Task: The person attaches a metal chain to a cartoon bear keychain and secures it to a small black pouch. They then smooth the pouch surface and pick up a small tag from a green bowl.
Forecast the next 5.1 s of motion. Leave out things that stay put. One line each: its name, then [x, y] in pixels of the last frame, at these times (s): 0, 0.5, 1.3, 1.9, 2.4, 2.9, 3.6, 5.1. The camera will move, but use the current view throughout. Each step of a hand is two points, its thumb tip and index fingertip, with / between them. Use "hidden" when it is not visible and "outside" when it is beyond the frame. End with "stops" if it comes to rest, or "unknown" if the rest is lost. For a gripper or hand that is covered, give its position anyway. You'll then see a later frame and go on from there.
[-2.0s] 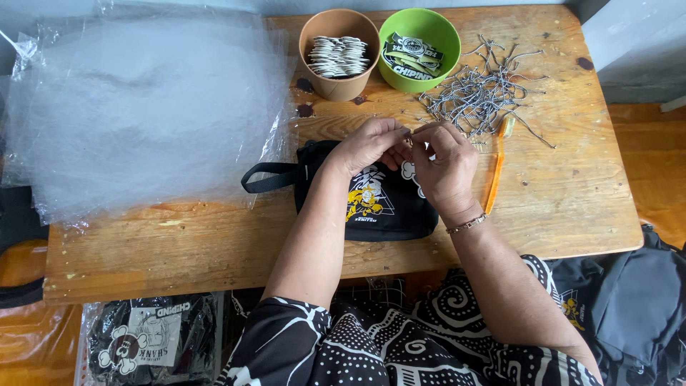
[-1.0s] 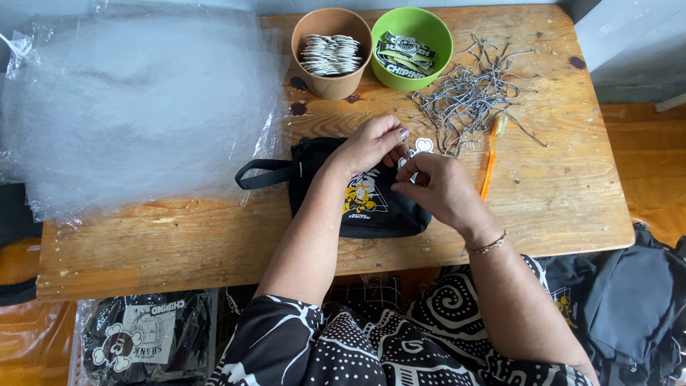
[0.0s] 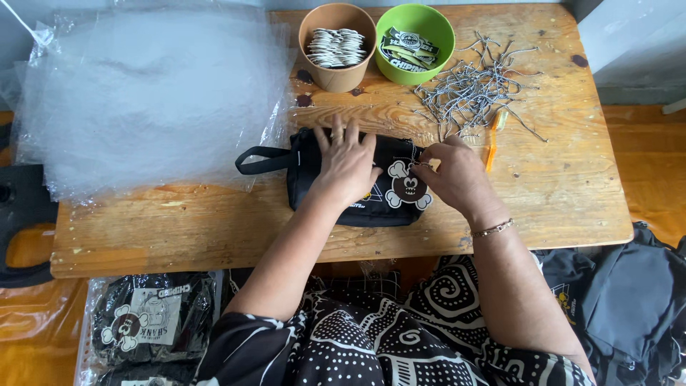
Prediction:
black zip pouch with cartoon print: [359, 179] [372, 166] [369, 164] stops
cartoon crossbones tag with chain: [409, 187] [427, 162] [422, 166] [422, 166] [422, 166] [422, 166] [426, 165] [419, 164]
left hand: [378, 173]/[372, 139] [387, 152]/[377, 122] [358, 135]/[359, 124] [390, 168]/[369, 140] [383, 157]/[365, 133] [369, 160]/[362, 133] [364, 172]/[354, 149] [371, 160]/[363, 135]
right hand: [419, 169]/[422, 159] [370, 170]/[396, 142] [348, 197]/[369, 170] [340, 215]/[360, 175] [341, 213]/[365, 168] [372, 189]/[366, 175] [363, 171]/[377, 145] [389, 165]/[386, 159]

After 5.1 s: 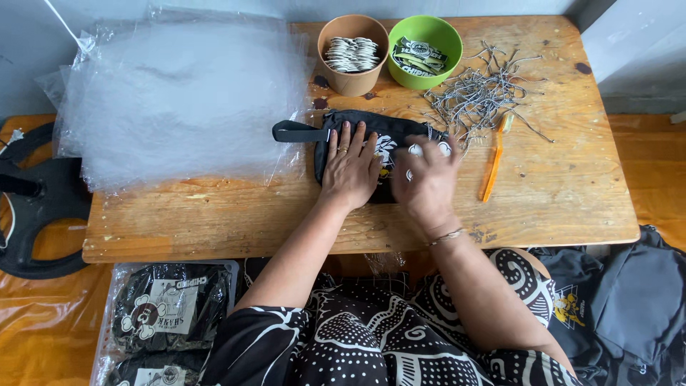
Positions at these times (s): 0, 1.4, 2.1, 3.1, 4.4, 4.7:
black zip pouch with cartoon print: [383, 157] [388, 162] [383, 169] [390, 169] [413, 155] [412, 159]
cartoon crossbones tag with chain: [428, 161] [417, 160] [417, 160] [422, 168] [453, 161] [455, 167]
left hand: [382, 158]/[375, 134] [378, 157]/[372, 141] [349, 131]/[338, 130] [358, 122]/[348, 126] [359, 107]/[353, 117] [364, 110]/[349, 145]
right hand: [400, 161]/[397, 155] [437, 140]/[447, 125] [428, 139]/[430, 126] [436, 145]/[439, 128] [474, 133]/[483, 119] [472, 135]/[479, 121]

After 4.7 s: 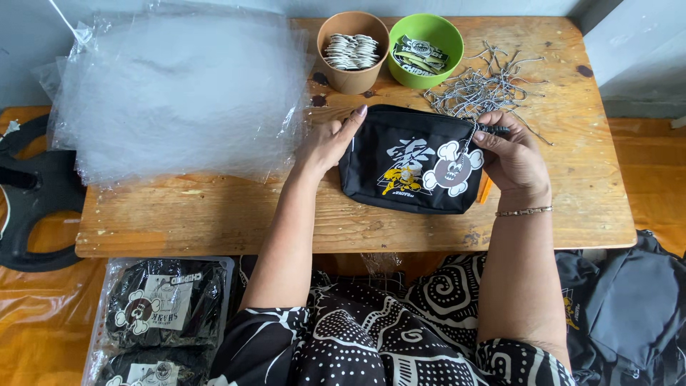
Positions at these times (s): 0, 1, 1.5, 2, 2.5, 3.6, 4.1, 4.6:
black zip pouch with cartoon print: [411, 161] [409, 161] [398, 172] [392, 159] [392, 154] [386, 158] stops
cartoon crossbones tag with chain: [453, 169] [457, 166] [441, 171] [434, 158] [420, 149] stops
left hand: [363, 110]/[348, 145] [375, 134]/[365, 125] [363, 142]/[358, 136] [355, 132]/[350, 127] [354, 132]/[354, 121] [393, 135]/[381, 118] [385, 137]/[385, 122] [390, 140]/[386, 120]
right hand: [471, 137]/[479, 124] [463, 133]/[475, 123] [444, 145]/[453, 134] [454, 125]/[459, 116] [357, 162]/[369, 131] [348, 187]/[353, 159] [349, 198]/[373, 155] [330, 215]/[369, 164]

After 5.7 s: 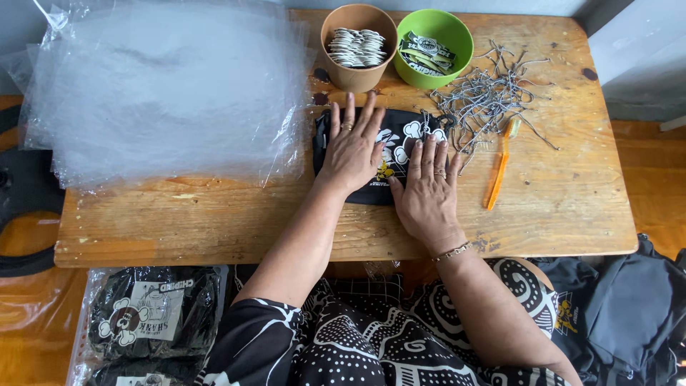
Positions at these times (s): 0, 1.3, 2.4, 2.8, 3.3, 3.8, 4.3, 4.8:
left hand: [384, 140]/[383, 106] [390, 135]/[382, 108] [391, 148]/[386, 116] [392, 152]/[386, 117] [395, 153]/[388, 117] [389, 146]/[385, 117] [412, 165]/[385, 131] [407, 177]/[381, 143]
right hand: [388, 177]/[418, 144] [348, 202]/[372, 161] [366, 216]/[388, 193] [423, 208]/[423, 196] [424, 195]/[428, 197] [380, 215]/[386, 189] [384, 220]/[394, 187] [384, 220]/[394, 185]

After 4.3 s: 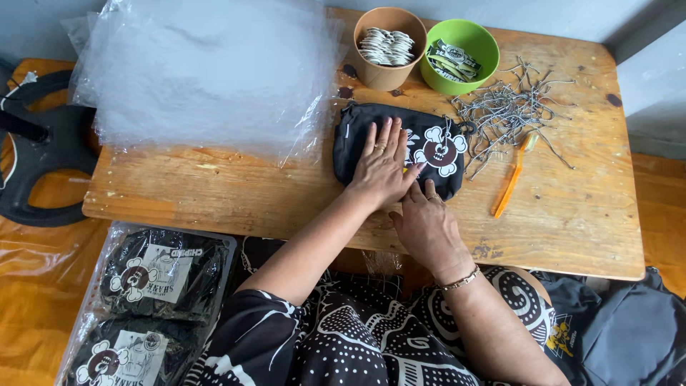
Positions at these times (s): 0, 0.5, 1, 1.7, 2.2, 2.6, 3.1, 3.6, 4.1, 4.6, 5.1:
left hand: [425, 166]/[404, 131] [420, 176]/[398, 142] [433, 163]/[409, 130] [399, 151]/[395, 122] [398, 154]/[399, 127] [397, 154]/[397, 127] [398, 155]/[397, 127] [391, 140]/[387, 116] [402, 146]/[394, 131] stops
right hand: [392, 216]/[406, 186] [392, 216]/[406, 184] [392, 217]/[404, 186] [393, 161]/[415, 129] [385, 168]/[404, 141] [386, 166]/[403, 142] [385, 166]/[403, 142] [387, 168]/[405, 142] [428, 151]/[428, 148] [465, 63]/[468, 59] [455, 78]/[463, 73]

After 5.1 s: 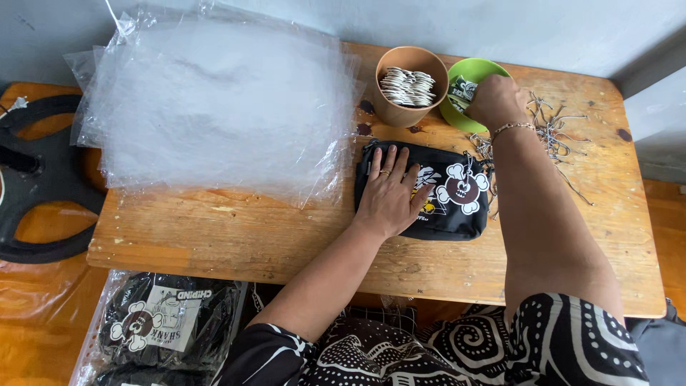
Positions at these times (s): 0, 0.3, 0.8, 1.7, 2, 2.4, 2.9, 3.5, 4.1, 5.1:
small black-and-white logo label: hidden hidden hidden hidden hidden hidden hidden [479, 84] [492, 95] [428, 203]
left hand: [433, 187]/[418, 166] [432, 186]/[418, 165] [432, 185]/[418, 164] [430, 184]/[416, 166] [431, 183]/[417, 163] [429, 182]/[417, 163] [428, 182]/[416, 163] [427, 181]/[416, 164] [427, 180]/[416, 163] [418, 187]/[408, 190]
right hand: [469, 111]/[477, 105] [467, 109]/[470, 98] [476, 97]/[471, 94] [485, 90]/[490, 90] [474, 105]/[469, 97] [479, 104]/[481, 89] [488, 84]/[492, 89] [480, 95]/[493, 98] [481, 82]/[498, 104] [437, 205]/[435, 202]

